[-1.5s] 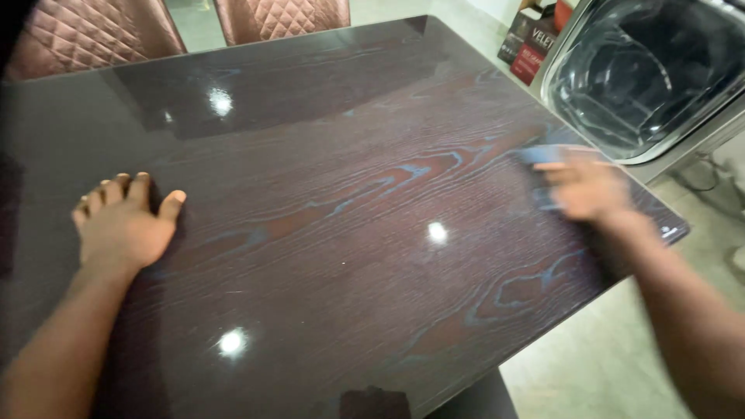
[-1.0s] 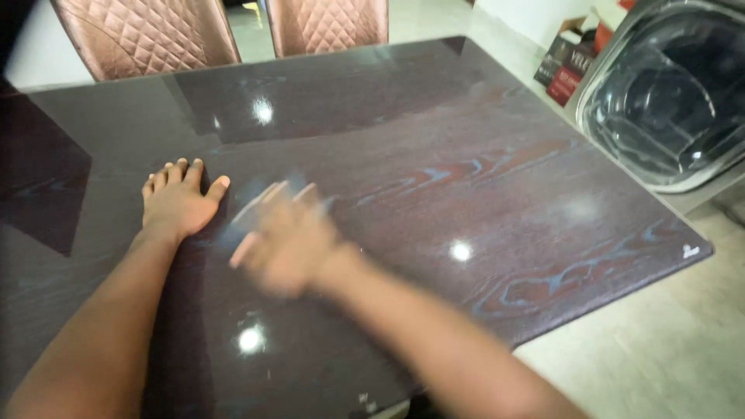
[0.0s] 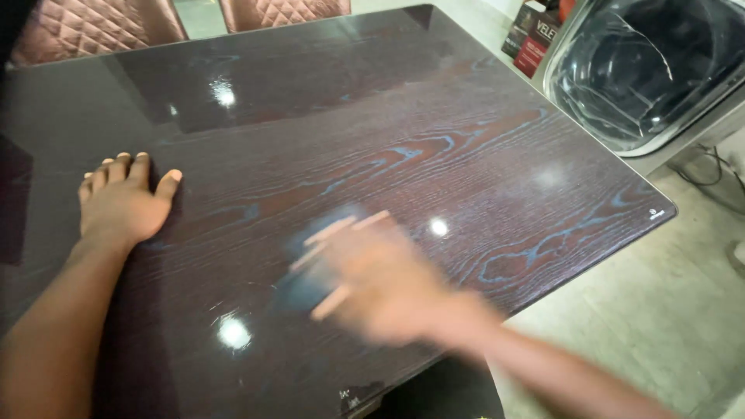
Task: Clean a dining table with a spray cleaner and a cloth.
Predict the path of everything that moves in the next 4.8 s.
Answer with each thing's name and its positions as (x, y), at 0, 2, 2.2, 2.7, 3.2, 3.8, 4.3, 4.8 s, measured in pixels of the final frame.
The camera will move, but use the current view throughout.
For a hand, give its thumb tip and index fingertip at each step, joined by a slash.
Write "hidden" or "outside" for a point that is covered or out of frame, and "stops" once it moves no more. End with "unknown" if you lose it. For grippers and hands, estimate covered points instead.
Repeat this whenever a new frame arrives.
blue cleaning cloth: (328, 262) (608, 152) (562, 105) (358, 108) (327, 206) (373, 248) (305, 244) (262, 187)
left hand: (175, 173)/(140, 152) (139, 230)/(108, 227) (182, 205)/(137, 186) (207, 184)/(172, 159) (189, 186)/(162, 169) (365, 265)/(363, 240) (352, 270)/(340, 224) (292, 182)/(277, 152)
right hand: (338, 314)/(322, 295) (609, 159)/(621, 138) (551, 107)/(561, 89) (332, 135)/(328, 106) (325, 251)/(317, 203) (384, 243)/(374, 233) (410, 169)/(415, 157) (385, 148)/(395, 125)

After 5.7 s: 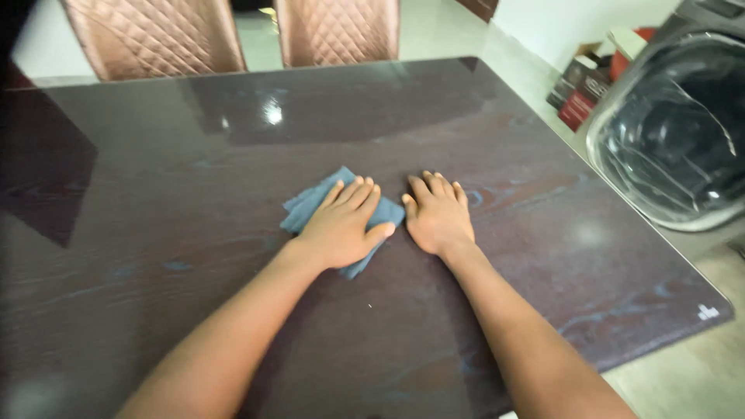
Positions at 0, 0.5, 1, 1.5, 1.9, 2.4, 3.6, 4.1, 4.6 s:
blue cleaning cloth: (341, 218) (236, 153) (130, 160) (287, 135) (124, 151) (276, 109) (166, 233) (147, 322) outside
left hand: (379, 222)/(361, 183) (288, 138)/(253, 120) (180, 141)/(151, 128) (333, 125)/(307, 106) (176, 133)/(138, 120) (322, 100)/(307, 101) (215, 223)/(194, 191) (208, 317)/(181, 280) outside
right hand: (407, 198)/(413, 176) (415, 199)/(422, 177) (398, 166)/(411, 165) (381, 140)/(392, 126) (379, 125)/(394, 123) (377, 117)/(392, 128) (326, 164)/(323, 154) (212, 206)/(210, 203) (212, 207)/(210, 205)

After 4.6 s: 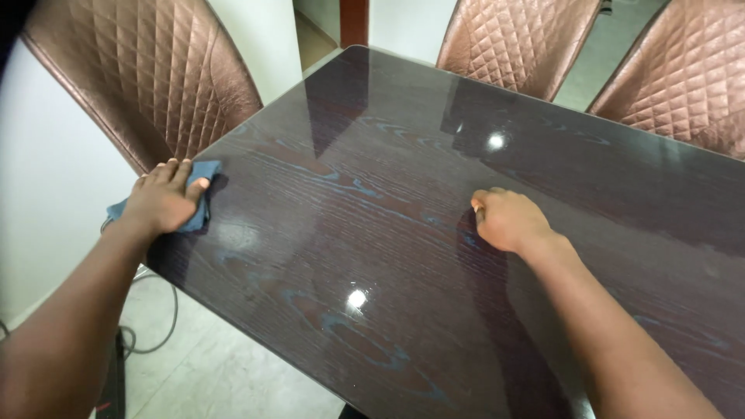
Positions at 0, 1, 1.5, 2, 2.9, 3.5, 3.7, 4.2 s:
blue cleaning cloth: (170, 200) (258, 257) (520, 255) (597, 311) (605, 290) (593, 380) outside (472, 330)
left hand: (212, 180)/(194, 158) (303, 244)/(296, 233) (518, 197)/(515, 195) (613, 296)/(591, 283) (571, 234)/(556, 218) (472, 194)/(456, 173) (475, 190)/(458, 170) (470, 187)/(457, 166)
right hand: (483, 210)/(476, 205) (466, 210)/(470, 192) (555, 196)/(531, 190) (673, 217)/(639, 262) (665, 272)/(657, 265) outside/(605, 366) outside (434, 358)/(422, 314)

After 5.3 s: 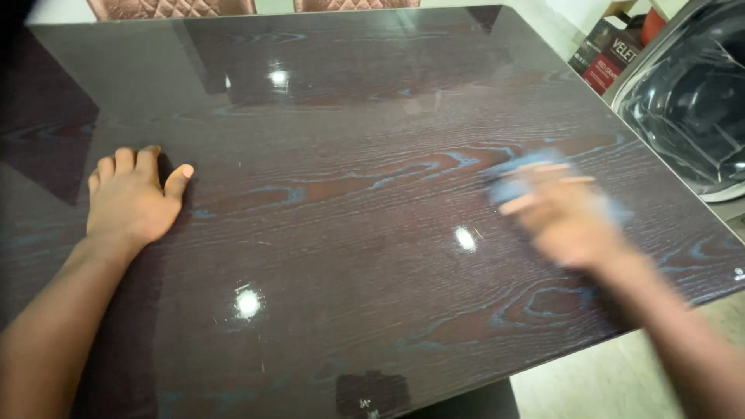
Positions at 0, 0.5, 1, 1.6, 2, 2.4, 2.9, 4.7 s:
blue cleaning cloth: (552, 192) (287, 194) (627, 174) (453, 125) (369, 165) (361, 156) (383, 127) (284, 110)
left hand: (186, 171)/(152, 148) (178, 169)/(145, 148) (187, 175)/(145, 152) (172, 179)/(131, 156) (175, 183)/(138, 163) (175, 182)/(133, 165) (195, 179)/(154, 165) outside
right hand: (518, 226)/(513, 181) (243, 226)/(252, 187) (586, 173)/(597, 145) (411, 125)/(413, 109) (350, 196)/(341, 165) (331, 189)/(327, 166) (356, 124)/(372, 105) (249, 110)/(270, 87)

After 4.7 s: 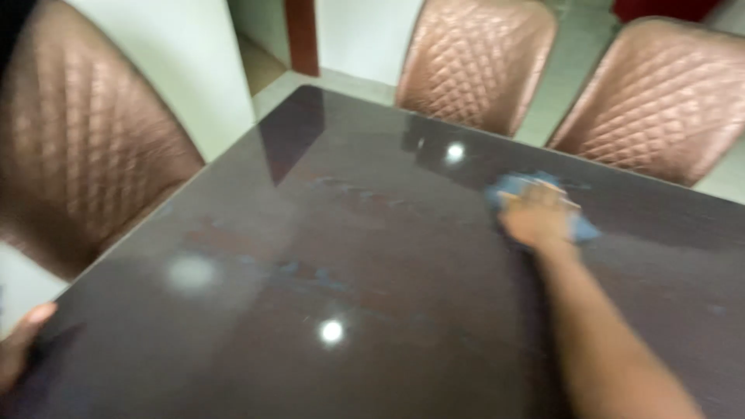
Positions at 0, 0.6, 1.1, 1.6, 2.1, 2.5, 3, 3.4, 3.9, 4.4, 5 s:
blue cleaning cloth: (538, 207) (411, 202) (200, 305) (240, 224) (304, 154) (56, 348) (202, 407) (163, 273) (339, 215) (327, 317) outside
left hand: (83, 297)/(41, 288) (44, 284)/(30, 289) (64, 296)/(44, 297) (75, 296)/(76, 306) (67, 293)/(80, 311) outside/(70, 301) outside/(53, 295) (54, 310)/(59, 294) (113, 298)/(70, 272) (105, 299)/(65, 273) (104, 299)/(69, 278)
right hand: (509, 194)/(534, 182) (404, 209)/(398, 193) (196, 330)/(179, 284) (217, 255)/(226, 213) (266, 160)/(285, 142) (23, 418)/(8, 362) outside/(145, 418) (146, 302)/(134, 270) (311, 234)/(317, 203) (344, 350)/(308, 322) outside

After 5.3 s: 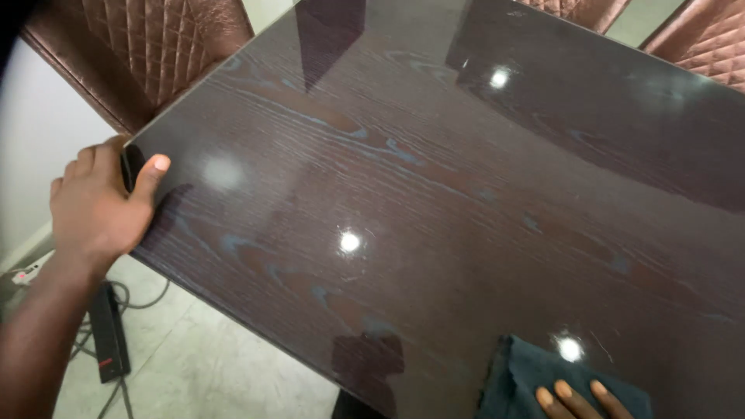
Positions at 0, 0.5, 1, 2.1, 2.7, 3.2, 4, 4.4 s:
blue cleaning cloth: (556, 386) (215, 264) (144, 226) (326, 136) outside outside outside (582, 307)
left hand: (162, 164)/(121, 140) (115, 151)/(106, 149) (64, 139)/(102, 150) (188, 152)/(112, 116) (462, 138)/(432, 104) (522, 123)/(495, 83) (522, 133)/(494, 92) (508, 132)/(484, 93)
right hand: outside/(503, 397) (224, 325)/(179, 282) (144, 260)/(113, 227) (302, 186)/(298, 137) outside (712, 217)/(697, 219) outside (558, 354)/(564, 286)

